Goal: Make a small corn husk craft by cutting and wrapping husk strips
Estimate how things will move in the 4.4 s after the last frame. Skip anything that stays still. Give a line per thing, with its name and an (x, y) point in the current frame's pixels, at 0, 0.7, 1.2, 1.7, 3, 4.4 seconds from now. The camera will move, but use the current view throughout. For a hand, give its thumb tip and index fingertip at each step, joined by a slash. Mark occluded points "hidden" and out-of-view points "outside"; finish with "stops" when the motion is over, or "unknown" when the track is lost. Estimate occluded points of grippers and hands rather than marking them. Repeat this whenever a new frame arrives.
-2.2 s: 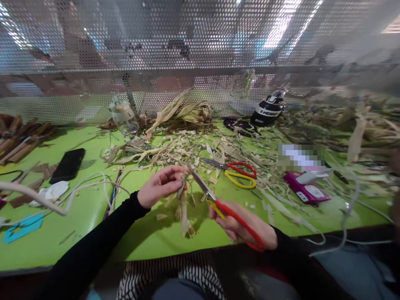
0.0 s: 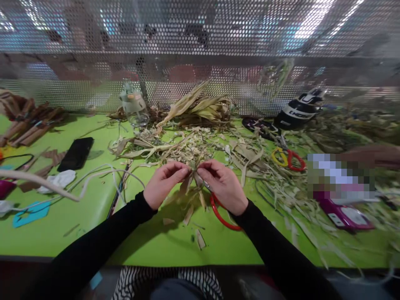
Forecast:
corn husk craft piece: (193, 176) (191, 178) (187, 185) (189, 181) (189, 184) (187, 195)
left hand: (188, 170)/(189, 171) (189, 171)/(188, 167) (189, 170)/(187, 172) (179, 178)/(182, 175) (191, 182)/(185, 180) (191, 188)/(189, 186)
right hand: (197, 169)/(196, 171) (193, 173)/(192, 175) (190, 182)/(190, 187) (196, 177)/(195, 182) (192, 181)/(190, 178) (190, 192)/(188, 193)

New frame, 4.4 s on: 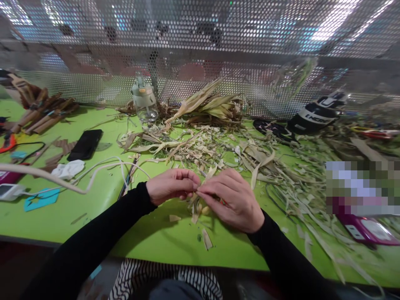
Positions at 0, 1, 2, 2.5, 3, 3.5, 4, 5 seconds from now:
corn husk craft piece: (198, 193) (205, 186) (204, 189) (203, 184) (204, 183) (203, 179) (202, 185) (206, 190)
left hand: (203, 186)/(200, 184) (208, 186)/(198, 186) (209, 184)/(201, 182) (203, 182)/(206, 168) (205, 177)/(200, 178) (205, 180)/(198, 177) (204, 185)/(200, 183) (208, 188)/(200, 189)
right hand: (201, 191)/(199, 192) (210, 182)/(211, 187) (208, 189)/(207, 187) (206, 184)/(206, 185) (206, 180)/(207, 181) (208, 177)/(208, 181) (205, 185)/(205, 187) (208, 187)/(204, 187)

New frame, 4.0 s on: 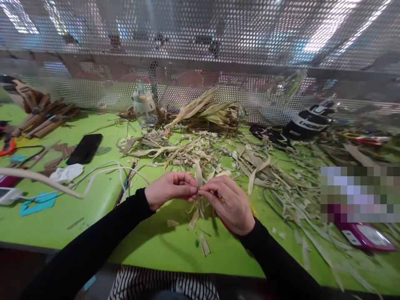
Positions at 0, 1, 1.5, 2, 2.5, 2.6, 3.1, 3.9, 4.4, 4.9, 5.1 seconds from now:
corn husk craft piece: (199, 189) (202, 194) (199, 194) (199, 193) (206, 198) (206, 198) (202, 188) (201, 191) (201, 182) (202, 178) (193, 172)
left hand: (201, 189)/(197, 187) (205, 192)/(197, 193) (203, 196)/(194, 192) (197, 193)/(202, 192) (196, 199)/(211, 188) (196, 197)/(210, 185) (197, 187)/(198, 185) (199, 190)/(197, 192) (207, 193)/(207, 180) (198, 177)/(196, 170) (188, 172)/(192, 164)
right hand: (202, 189)/(202, 191) (204, 191)/(201, 191) (201, 199)/(201, 199) (201, 195)/(201, 188) (202, 191)/(198, 191) (202, 191)/(199, 191) (208, 189)/(206, 193) (211, 189)/(206, 189) (219, 177)/(214, 175) (204, 177)/(201, 174) (205, 169)/(200, 168)

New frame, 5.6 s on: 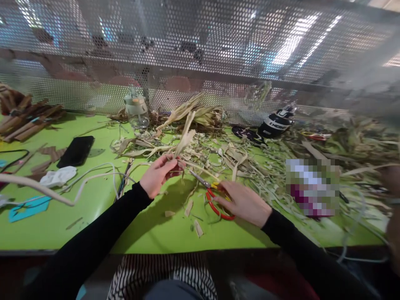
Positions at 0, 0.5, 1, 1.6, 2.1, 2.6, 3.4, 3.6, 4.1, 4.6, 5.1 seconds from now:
corn husk craft piece: (179, 155) (177, 151) (189, 164) (191, 167) (189, 163) (183, 163) (185, 168) (181, 163) (182, 165) stops
left hand: (178, 160)/(178, 159) (177, 157)/(174, 157) (193, 174)/(191, 177) (192, 172)/(186, 172) (186, 168)/(183, 169) (186, 167)/(183, 163) (186, 170)/(186, 176) (184, 167)/(186, 168) (179, 166)/(182, 165) unknown
right hand: (213, 194)/(219, 192) (214, 171)/(216, 172) (189, 165)/(190, 170) (192, 163)/(193, 166) (176, 174)/(177, 161) (193, 161)/(188, 164) (188, 175)/(184, 175) (190, 167)/(191, 157) (193, 167)/(191, 167) (178, 180)/(177, 170) (185, 175)/(185, 176)

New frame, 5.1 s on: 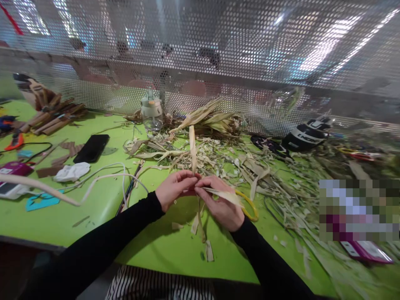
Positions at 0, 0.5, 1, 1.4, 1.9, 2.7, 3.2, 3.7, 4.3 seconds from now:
left hand: (201, 177)/(201, 177) (201, 178)/(196, 175) (203, 182)/(194, 180) (203, 183)/(197, 181) (195, 180)/(192, 178) (199, 179)/(195, 177) (206, 187)/(201, 186) (203, 182)/(194, 183) (209, 190)/(201, 190)
right hand: (198, 187)/(198, 187) (204, 177)/(199, 178) (199, 185)/(198, 181) (197, 188)/(194, 181) (210, 184)/(204, 183) (202, 187)/(197, 180) (203, 183)/(202, 181) (202, 183)/(200, 179) (201, 182)/(201, 187)

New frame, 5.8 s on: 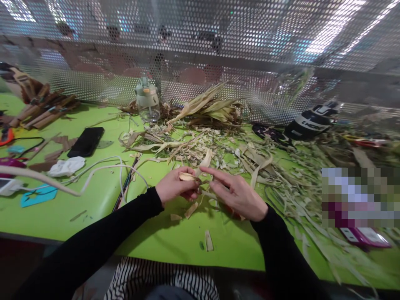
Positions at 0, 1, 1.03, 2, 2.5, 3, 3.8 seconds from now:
corn husk craft piece: (198, 175) (201, 181) (201, 182) (199, 181) (203, 183) stops
left hand: (201, 183)/(195, 178) (210, 195)/(208, 195) (210, 193)/(208, 195) (201, 185)/(206, 189) (202, 189)/(205, 186) (205, 188)/(206, 183) (206, 186)/(207, 184)
right hand: (211, 181)/(200, 168) (219, 179)/(193, 181) (219, 176)/(193, 178) (204, 185)/(200, 179) (211, 179)/(212, 184) (211, 180)/(212, 183) (213, 180)/(209, 181)

